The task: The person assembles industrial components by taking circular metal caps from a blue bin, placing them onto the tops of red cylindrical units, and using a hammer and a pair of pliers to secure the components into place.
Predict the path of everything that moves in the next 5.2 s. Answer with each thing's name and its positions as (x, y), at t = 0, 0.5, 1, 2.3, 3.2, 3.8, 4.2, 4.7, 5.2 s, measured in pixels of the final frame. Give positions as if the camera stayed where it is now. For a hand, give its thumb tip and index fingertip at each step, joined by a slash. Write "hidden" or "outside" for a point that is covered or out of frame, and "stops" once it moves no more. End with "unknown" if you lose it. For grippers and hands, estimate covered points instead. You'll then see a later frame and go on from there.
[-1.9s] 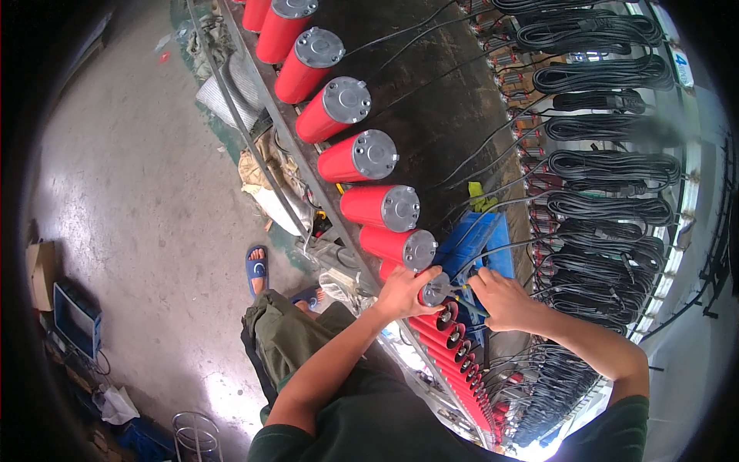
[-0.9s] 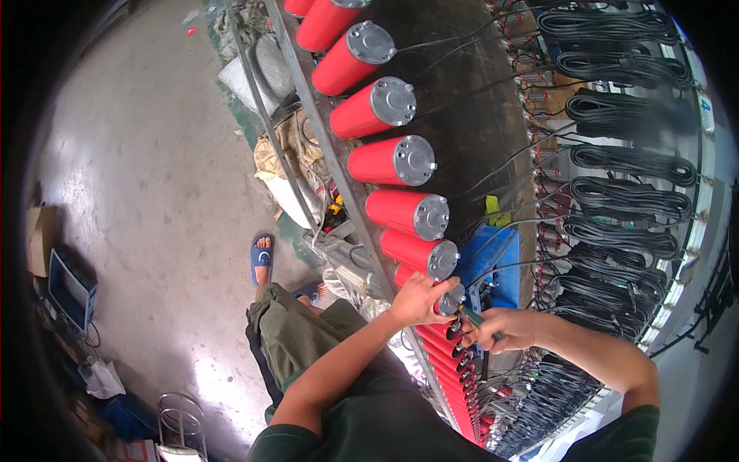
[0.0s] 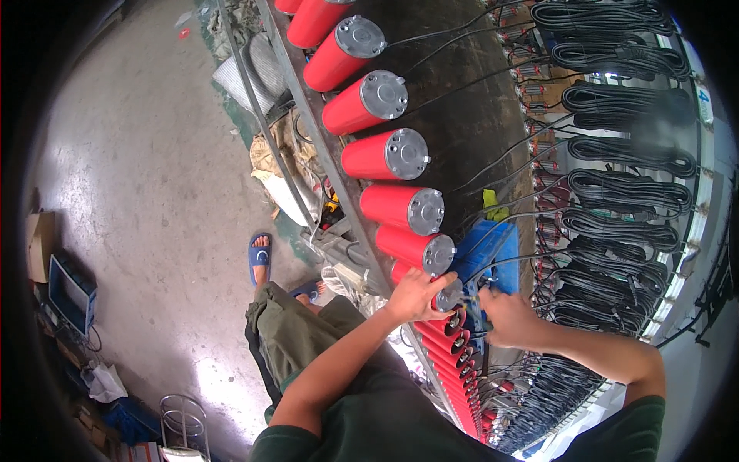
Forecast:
green-handled pliers: (476, 303) (469, 318) (459, 312) (457, 379) (459, 384) (481, 302) hidden hidden hidden
left hand: (448, 313)/(453, 276) (448, 314)/(453, 276) (443, 312)/(449, 274) (210, 361)/(209, 364) (235, 403)/(237, 408) (468, 287)/(462, 274) (434, 272)/(430, 262) (466, 297)/(472, 278) (458, 307)/(477, 294)
right hand: (486, 330)/(480, 314) (481, 337)/(475, 330) (458, 328)/(453, 331) (459, 392)/(443, 377) (457, 400)/(448, 380) (473, 308)/(491, 301) (505, 304)/(507, 299) (471, 252)/(469, 248) (496, 265)/(494, 266)

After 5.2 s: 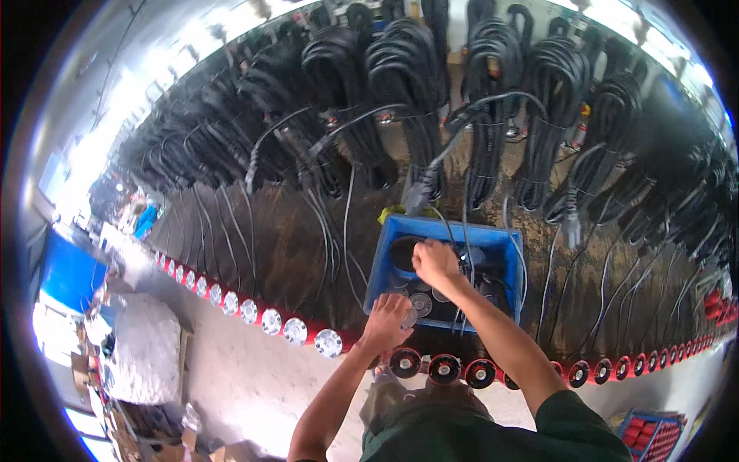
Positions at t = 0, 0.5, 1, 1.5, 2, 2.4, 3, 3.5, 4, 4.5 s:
round silver metal cap: (405, 318) (386, 333) (351, 342) (320, 335) (275, 371) (295, 379) (306, 393) (317, 390) (322, 391) (330, 387)
left hand: (411, 328)/(409, 305) (365, 328)/(386, 306) (352, 364)/(350, 319) (331, 353)/(302, 319) (302, 400)/(250, 351) (307, 402)/(282, 358) (306, 403)/(300, 375) (309, 397)/(308, 374) (313, 395)/(312, 375) (316, 389)/(324, 370)
right hand: (416, 259)/(421, 259) (390, 323)/(386, 314) (375, 326)/(372, 313) (348, 339)/(355, 329) (417, 254)/(414, 246) (420, 250)/(419, 246) (412, 244)/(413, 241) (388, 346)/(389, 342) (377, 359)/(371, 348) (375, 364)/(366, 346)

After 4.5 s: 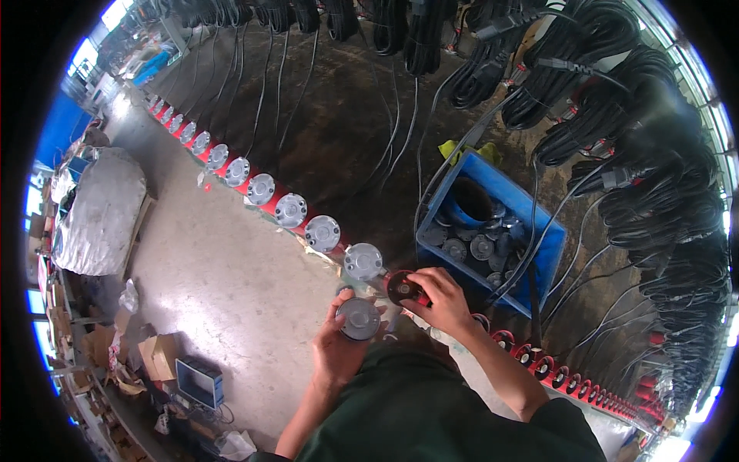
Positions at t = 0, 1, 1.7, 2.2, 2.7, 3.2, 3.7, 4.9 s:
hammer with dark handle: (532, 289) (532, 289) (532, 289) (532, 289) (532, 289) (532, 289) (536, 295) (441, 314)
round silver metal cap: (358, 319) (405, 292) (406, 291) (404, 291) (405, 289) (404, 291) (405, 289) (416, 288)
left hand: (341, 318)/(352, 294) (412, 313)/(388, 270) (417, 313)/(396, 270) (413, 310)/(397, 271) (410, 309)/(404, 281) (417, 314)/(395, 270) (422, 310)/(397, 264) (427, 308)/(407, 267)
right hand: (407, 302)/(410, 279) (420, 288)/(422, 280) (427, 296)/(424, 282) (424, 296)/(422, 282) (426, 292)/(422, 282) (547, 268)/(548, 266) (527, 284)/(540, 286) (437, 328)/(449, 324)

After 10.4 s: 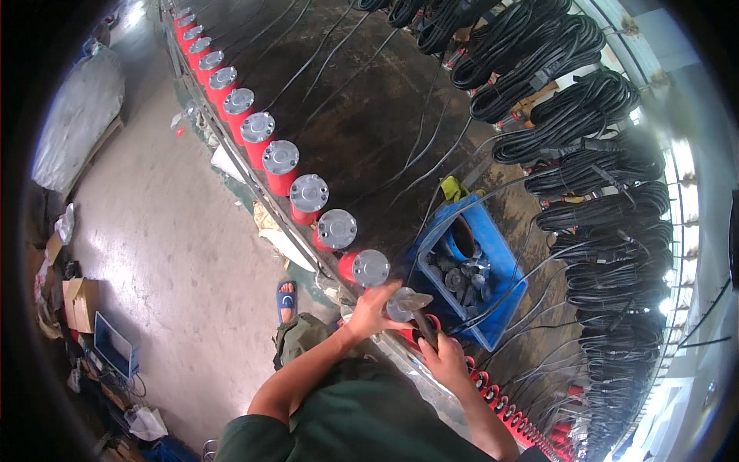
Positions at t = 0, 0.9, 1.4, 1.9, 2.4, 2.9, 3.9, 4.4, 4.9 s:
hammer with dark handle: (424, 323) (424, 323) (423, 321) (427, 327) (428, 330) (428, 330) (401, 336) (422, 361) (464, 335)
round silver metal cap: (401, 305) (399, 306) (398, 304) (401, 307) (402, 306) (401, 306) (380, 302) (380, 297) (390, 304)
left hand: (407, 325)/(398, 281) (408, 320)/(398, 284) (408, 328)/(392, 277) (410, 332)/(398, 278) (409, 333)/(399, 279) (407, 326)/(400, 282) (383, 318)/(380, 279) (368, 313)/(382, 273) (372, 315)/(393, 284)
right hand: (419, 339)/(428, 340) (421, 342)/(428, 341) (423, 341)/(429, 342) (425, 345)/(431, 340) (425, 349)/(431, 343) (423, 349)/(428, 348) (402, 348)/(412, 350) (417, 369)/(418, 368) (424, 396)/(422, 390)

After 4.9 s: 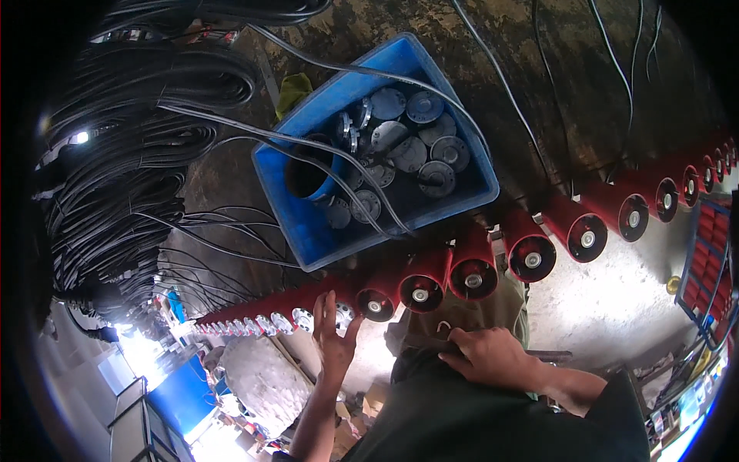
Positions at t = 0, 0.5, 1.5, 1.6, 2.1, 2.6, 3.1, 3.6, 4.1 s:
green-handled pliers: hidden hidden hidden (432, 130) (396, 299) (379, 275) (362, 280) (374, 306) (383, 297)
hammer with dark handle: (423, 247) (442, 145) (453, 87) stops
round silver metal cap: (339, 316) (343, 312) (345, 304) stops
left hand: (360, 317)/(333, 292) (363, 309)/(330, 287) (370, 329)/(361, 321) (378, 321)/(360, 313) (383, 293)/(331, 282) (380, 294)/(339, 284) (381, 293)/(340, 282) stops
right hand: (445, 358)/(457, 337) (476, 162)/(471, 148) (433, 122)/(437, 118) (437, 107)/(438, 119) (406, 320)/(404, 298) (403, 280)/(355, 270) (358, 274)/(343, 271) (379, 330)/(387, 312) (398, 329)/(401, 310)

